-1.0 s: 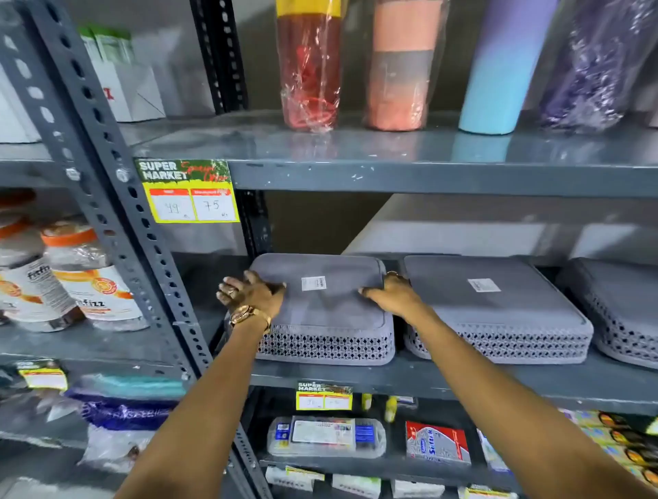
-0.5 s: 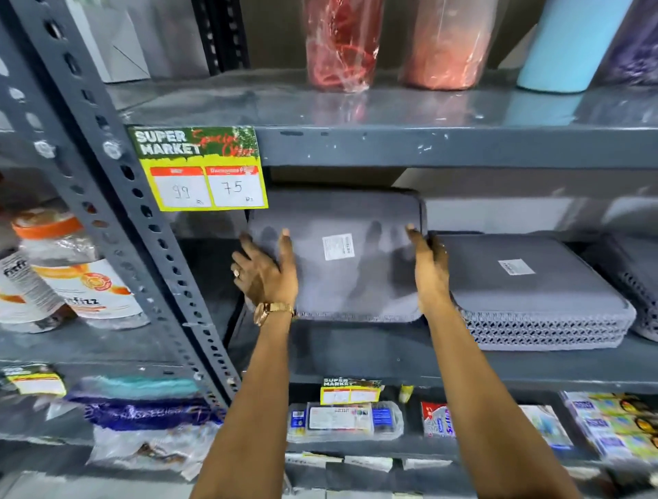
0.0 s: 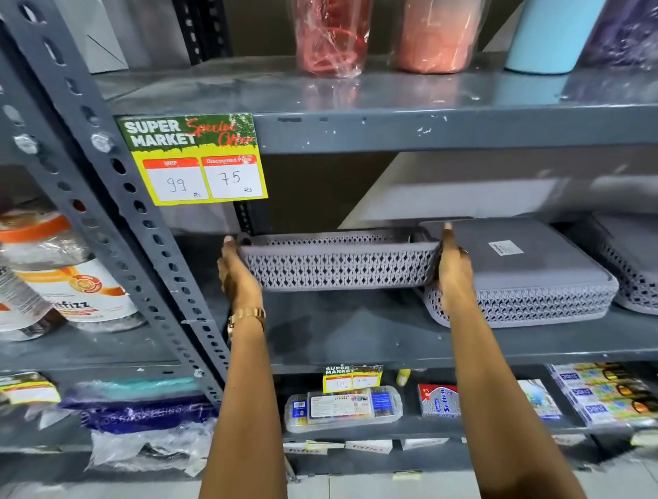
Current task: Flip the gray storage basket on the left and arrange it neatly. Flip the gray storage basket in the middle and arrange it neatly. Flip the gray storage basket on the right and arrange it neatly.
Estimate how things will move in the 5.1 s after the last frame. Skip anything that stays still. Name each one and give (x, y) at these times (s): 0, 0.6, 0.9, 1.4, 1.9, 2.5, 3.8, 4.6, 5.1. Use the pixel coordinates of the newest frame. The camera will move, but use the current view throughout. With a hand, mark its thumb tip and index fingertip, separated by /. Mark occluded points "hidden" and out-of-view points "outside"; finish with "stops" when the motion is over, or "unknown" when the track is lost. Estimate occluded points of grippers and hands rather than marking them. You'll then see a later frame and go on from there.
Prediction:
gray perforated storage basket: (337, 261) (338, 283) (332, 284) (300, 283) stops
gray perforated storage basket: (516, 270) (516, 270) (516, 270) (520, 268) (549, 232) (544, 259) (528, 272) stops
gray perforated storage basket: (627, 259) (627, 259) (627, 259) (627, 259) (627, 259) (627, 259) outside outside outside
left hand: (228, 241)/(230, 250) (260, 283)/(242, 293) (303, 271)/(260, 252) (484, 255)/(452, 246) (526, 201)/(460, 206) (483, 257)/(458, 264) outside/(632, 230) outside/(620, 219) (657, 288)/(628, 262)
right hand: (448, 221)/(432, 248) (416, 279)/(417, 284) (430, 257)/(446, 269) (567, 247)/(590, 262) (636, 205)/(615, 208) (653, 246)/(618, 260) outside unknown

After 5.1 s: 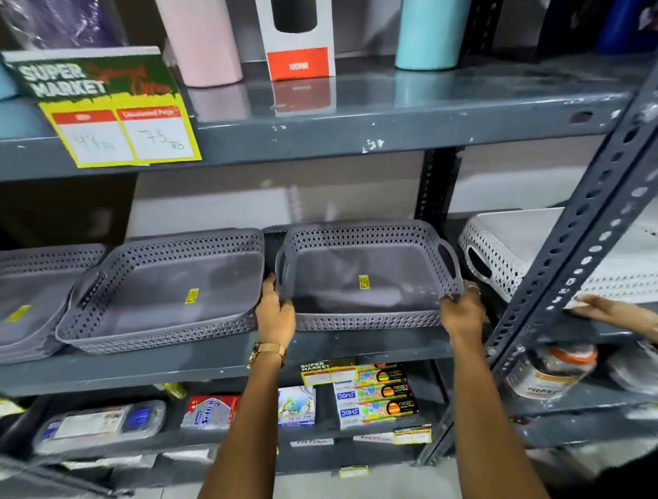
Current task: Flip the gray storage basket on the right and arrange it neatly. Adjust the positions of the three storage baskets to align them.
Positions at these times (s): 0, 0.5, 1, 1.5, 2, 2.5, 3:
gray perforated storage basket: (31, 303) (31, 303) (22, 304) (29, 309) (51, 292) (41, 303) (23, 319)
gray perforated storage basket: (170, 290) (170, 290) (169, 292) (167, 302) (185, 271) (176, 294) (169, 309)
gray perforated storage basket: (366, 276) (361, 276) (337, 282) (329, 283) (333, 265) (334, 286) (337, 296)
left hand: (284, 302)/(273, 275) (203, 306)/(205, 286) (65, 320)/(43, 317) (59, 333)/(50, 324) (90, 296)/(87, 281) (69, 323)/(67, 309) (52, 340)/(52, 327)
right hand: (445, 302)/(462, 291) (284, 283)/(308, 279) (250, 289)/(277, 295) (260, 302)/(276, 308) (262, 276)/(273, 279) (258, 301)/(273, 302) (258, 316)/(274, 314)

